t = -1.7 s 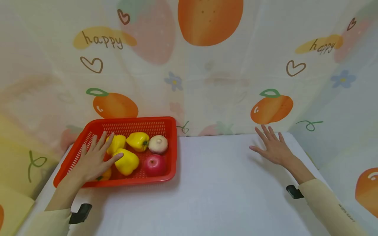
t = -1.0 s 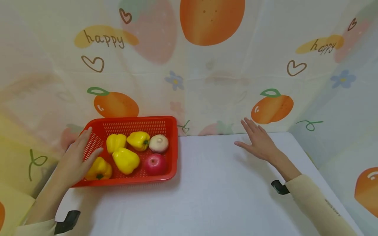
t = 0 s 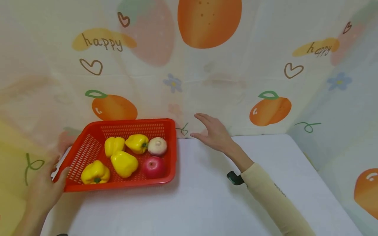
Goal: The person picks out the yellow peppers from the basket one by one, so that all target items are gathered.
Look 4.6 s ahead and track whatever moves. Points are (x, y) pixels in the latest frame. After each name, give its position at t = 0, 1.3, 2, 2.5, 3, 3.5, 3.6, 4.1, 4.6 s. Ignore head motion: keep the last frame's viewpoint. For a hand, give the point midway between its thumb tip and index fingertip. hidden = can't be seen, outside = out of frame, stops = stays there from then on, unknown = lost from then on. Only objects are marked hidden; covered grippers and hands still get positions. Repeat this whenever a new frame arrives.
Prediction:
yellow bell pepper: (137, 144) (137, 144) (135, 143) (135, 143) (134, 139) (137, 141) (138, 141) (148, 133) (171, 121)
right hand: (190, 125) (147, 132) (135, 138) (137, 142) (134, 138) (132, 139) (133, 139) (145, 131) (167, 120)

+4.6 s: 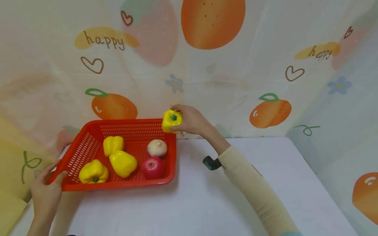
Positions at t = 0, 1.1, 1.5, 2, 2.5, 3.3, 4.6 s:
yellow bell pepper: (172, 121) (195, 139) stops
right hand: (168, 120) (191, 136) (192, 136) (192, 131) (168, 135) (132, 154) (121, 160)

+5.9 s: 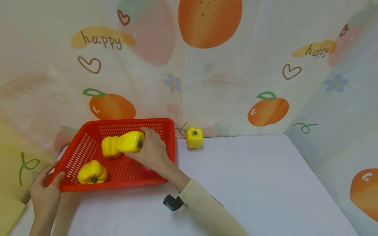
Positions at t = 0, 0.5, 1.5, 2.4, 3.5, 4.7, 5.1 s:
yellow bell pepper: (131, 142) (143, 140) (185, 128) (215, 128) (211, 136) stops
right hand: (130, 141) (139, 138) (182, 126) (211, 127) (210, 131) (141, 142) (121, 160)

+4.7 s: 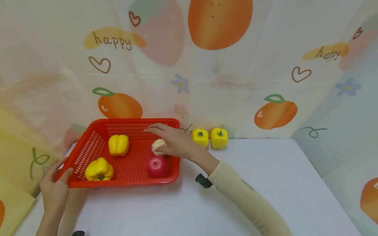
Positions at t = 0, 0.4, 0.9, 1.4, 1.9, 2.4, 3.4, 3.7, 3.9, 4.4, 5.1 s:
yellow bell pepper: (99, 170) (99, 170) (99, 170) (96, 173) (97, 174) (104, 172) (118, 160) (127, 160) (135, 155) (159, 142) (199, 132)
right hand: (147, 142) (127, 159) (107, 168) (87, 177) (87, 180) (97, 171) (115, 161) (123, 160) (131, 156) (154, 142) (195, 132)

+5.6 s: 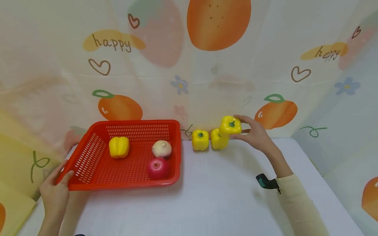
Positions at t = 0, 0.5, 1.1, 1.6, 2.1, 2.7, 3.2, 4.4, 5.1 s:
yellow bell pepper: (230, 127) (243, 132) (241, 137) stops
right hand: (228, 126) (240, 131) (238, 136) (241, 133) (230, 123) (201, 121) (170, 129) (124, 136) (119, 147)

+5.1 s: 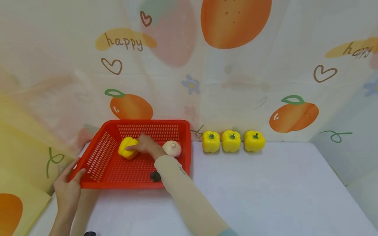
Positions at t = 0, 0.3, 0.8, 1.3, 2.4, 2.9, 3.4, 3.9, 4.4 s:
yellow bell pepper: (128, 148) (130, 150) (130, 152) (128, 154) (144, 137) (174, 132) (218, 127) (249, 129) (280, 131)
right hand: (130, 146) (132, 148) (130, 153) (125, 152) (139, 136) (168, 132) (212, 128) (244, 127) (274, 130)

